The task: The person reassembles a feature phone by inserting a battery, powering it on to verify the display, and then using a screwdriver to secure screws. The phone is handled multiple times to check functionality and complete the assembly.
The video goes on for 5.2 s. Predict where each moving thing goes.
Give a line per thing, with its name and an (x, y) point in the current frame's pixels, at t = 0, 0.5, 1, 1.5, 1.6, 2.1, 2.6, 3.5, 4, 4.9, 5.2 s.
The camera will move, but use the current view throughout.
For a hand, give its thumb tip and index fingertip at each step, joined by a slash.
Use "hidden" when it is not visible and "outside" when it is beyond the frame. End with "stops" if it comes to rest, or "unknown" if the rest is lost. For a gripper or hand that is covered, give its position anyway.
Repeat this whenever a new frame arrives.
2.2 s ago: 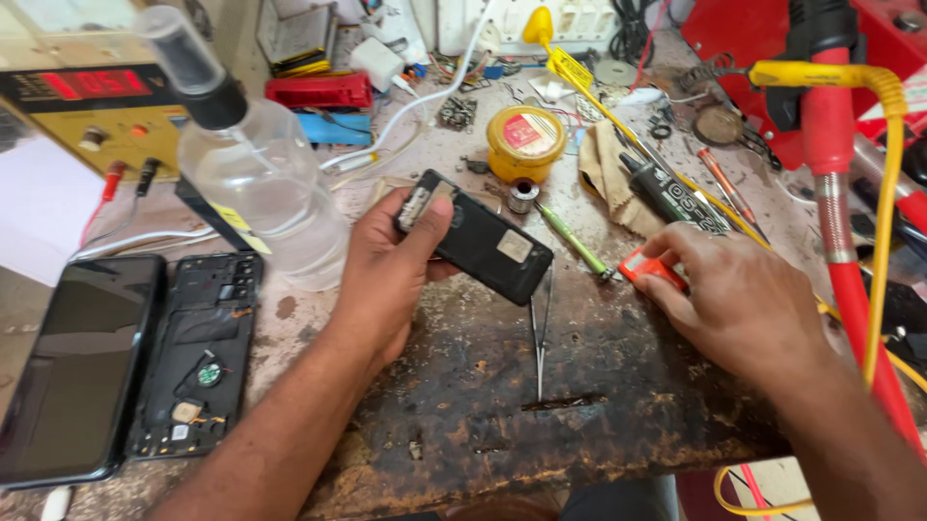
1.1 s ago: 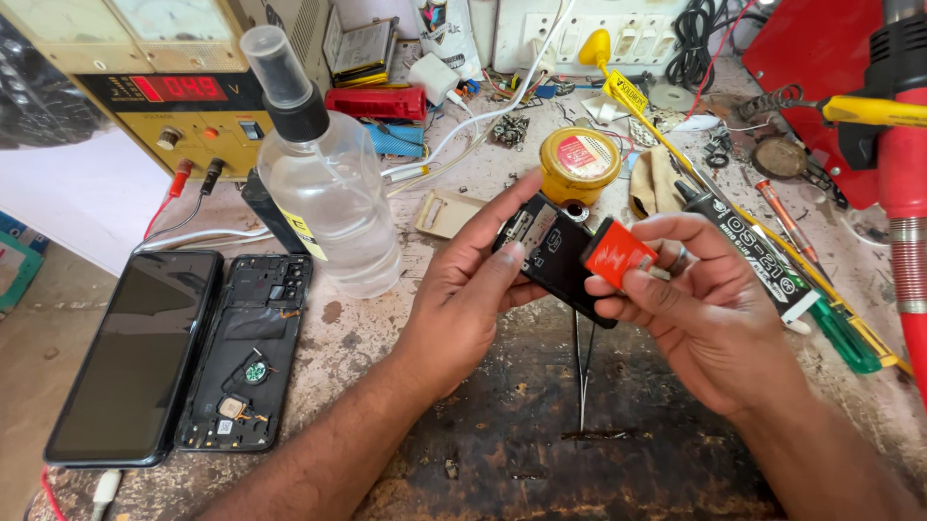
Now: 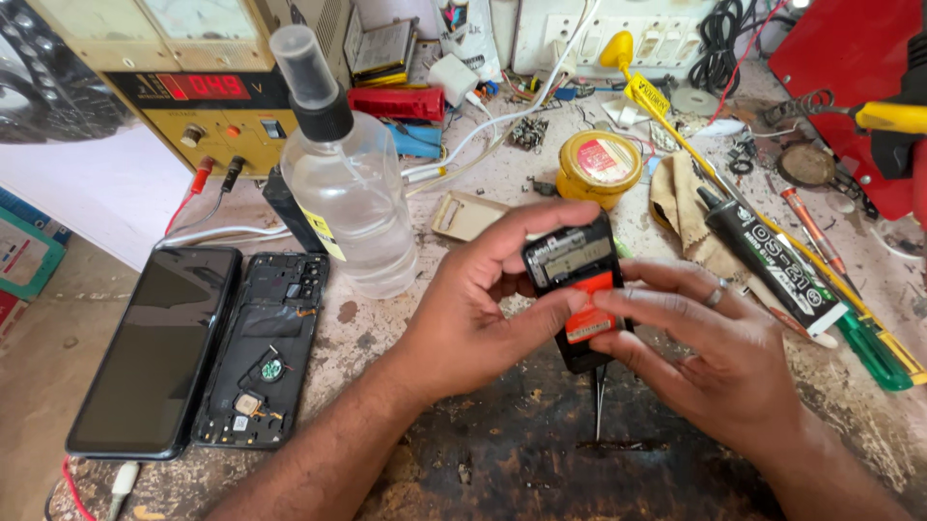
black and gold feature phone: (579, 289) (593, 296) (586, 297) (595, 291) (599, 291) (603, 306) (603, 309) (625, 355) (597, 344) (598, 290) (586, 279)
red phone battery: (588, 307) (597, 312) (592, 311) (597, 305) (601, 306) (603, 322) (604, 324) hidden hidden hidden hidden
left hand: (575, 304)/(591, 211) (581, 315)/(601, 229) (577, 307)/(600, 223) (587, 298)/(608, 220) (591, 299)/(607, 228) (589, 315)/(615, 235) (593, 315)/(622, 237) (631, 418)/(713, 434) (575, 422)/(642, 442) (576, 392)/(583, 232) (568, 377)/(564, 225)
right hand: (607, 347)/(606, 293) (618, 343)/(617, 302) (618, 334)/(607, 299) (604, 329)/(648, 293) (605, 338)/(642, 303) (594, 357)/(635, 280) (600, 356)/(636, 290) (701, 282)/(615, 268) (615, 318)/(596, 306) (636, 287)/(606, 259) (610, 330)/(591, 264)

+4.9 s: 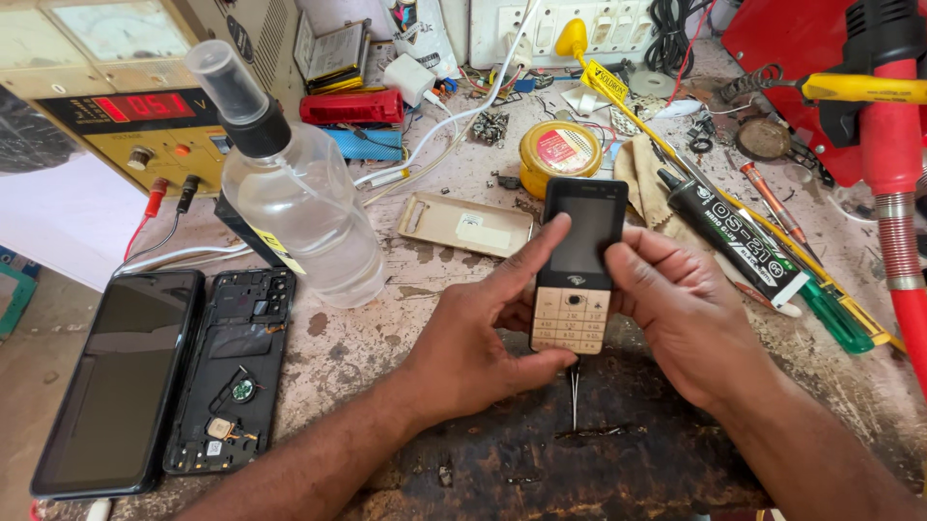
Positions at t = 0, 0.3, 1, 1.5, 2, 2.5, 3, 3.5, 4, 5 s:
left hand: (564, 365)/(556, 211) (555, 351)/(538, 207) (552, 351)/(535, 208) (553, 354)/(537, 210) (553, 355)/(537, 211) (550, 352)/(535, 210) (551, 354)/(535, 209) (554, 354)/(541, 209) (563, 358)/(550, 214) (567, 366)/(526, 201)
right hand: (613, 260)/(583, 237) (591, 304)/(569, 243) (583, 302)/(565, 243) (589, 307)/(568, 230) (592, 309)/(573, 229) (593, 305)/(573, 227) (595, 306)/(574, 227) (595, 306)/(575, 225) (621, 259)/(586, 231) (621, 259)/(592, 247)

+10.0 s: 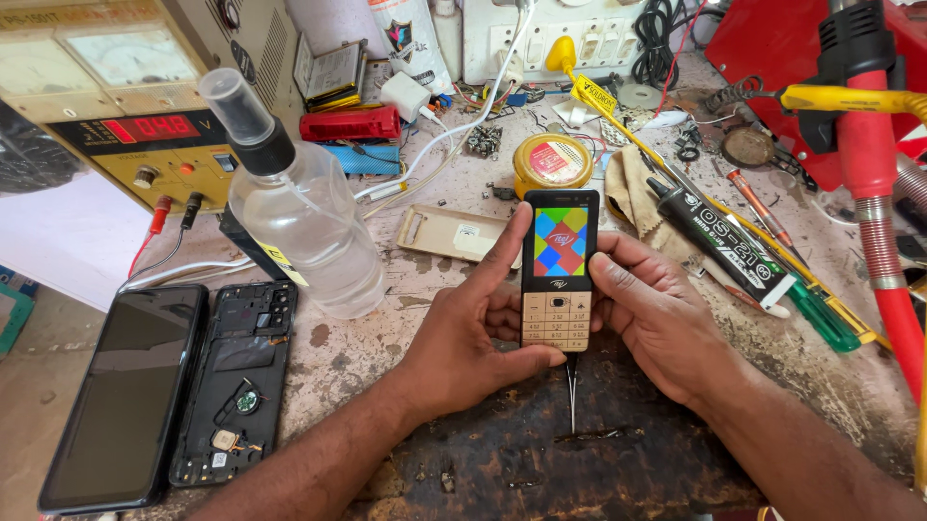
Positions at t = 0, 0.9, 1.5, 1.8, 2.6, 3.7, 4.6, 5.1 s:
right hand: (601, 257)/(573, 251) (588, 259)/(558, 250) (591, 257)/(558, 247) (569, 299)/(555, 256) (575, 306)/(557, 239) (568, 347)/(553, 227) (590, 309)/(555, 226) (583, 303)/(550, 231)

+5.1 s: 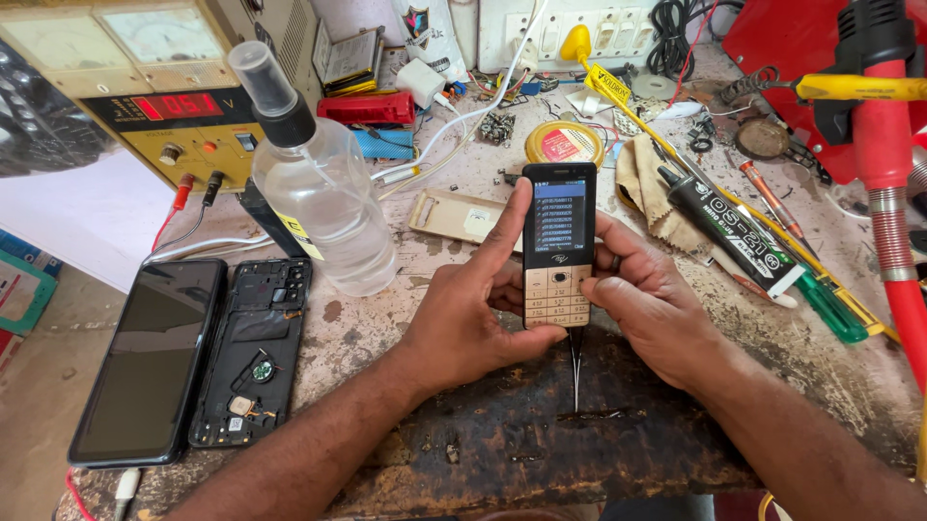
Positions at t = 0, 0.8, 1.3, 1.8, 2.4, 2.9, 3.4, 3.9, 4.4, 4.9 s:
left hand: (552, 336)/(512, 179) (553, 342)/(531, 189) (548, 333)/(508, 175) (551, 336)/(512, 173) (568, 334)/(530, 186) (556, 330)/(503, 173) stops
right hand: (585, 286)/(557, 217) (554, 328)/(559, 212) (572, 307)/(554, 216) (588, 285)/(559, 216) (557, 281)/(562, 217) (588, 282)/(555, 214) (588, 289)/(557, 211) (581, 316)/(556, 208) (594, 284)/(558, 211) (577, 318)/(552, 208)

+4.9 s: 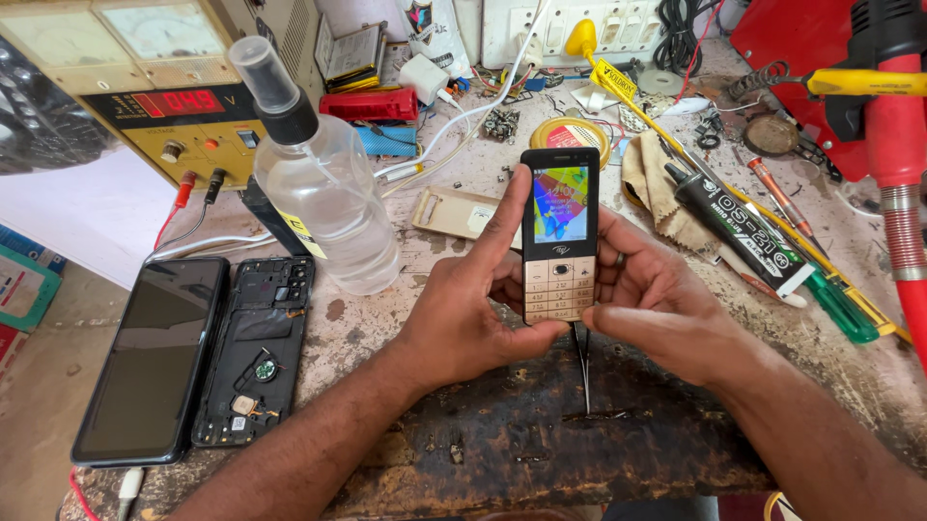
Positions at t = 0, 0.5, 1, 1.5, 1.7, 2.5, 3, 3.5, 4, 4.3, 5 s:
black and gold feature phone: (559, 237) (561, 236) (563, 239) (558, 239) (552, 238) (448, 231) (482, 258) (481, 262) stops
black glue tube: (743, 232) (743, 232) (743, 232) (743, 232) (743, 232) (743, 232) (692, 208) (717, 242) (652, 237) (647, 284) (647, 284)
beige cloth: (656, 190) (656, 190) (656, 190) (656, 190) (656, 190) (656, 190) (656, 190) (656, 190) (623, 187) (608, 219) (608, 219)
slim orange precision screwdriver: (785, 200) (785, 200) (785, 200) (785, 200) (785, 200) (785, 200) (785, 200) (785, 200) (796, 202) (802, 203) (814, 206)
orange and white handled brush: (758, 281) (758, 281) (758, 281) (758, 281) (758, 281) (758, 281) (758, 281) (758, 281) (729, 301) (709, 340) (709, 340)
left hand: (557, 332)/(513, 166) (556, 332)/(511, 167) (558, 336)/(514, 168) (552, 338)/(509, 170) (546, 329)/(503, 167) (449, 239)/(479, 208) (487, 257)/(506, 252) (486, 265)/(504, 240) (483, 255)/(500, 236) stops
right hand: (584, 319)/(559, 206) (586, 320)/(565, 204) (594, 283)/(564, 212) (595, 299)/(561, 209) (592, 275)/(567, 209) (568, 264)/(569, 228) (712, 226)/(726, 198) (791, 197)/(783, 191) (667, 205)/(662, 203) (659, 228)/(670, 192) (788, 232)/(793, 215)

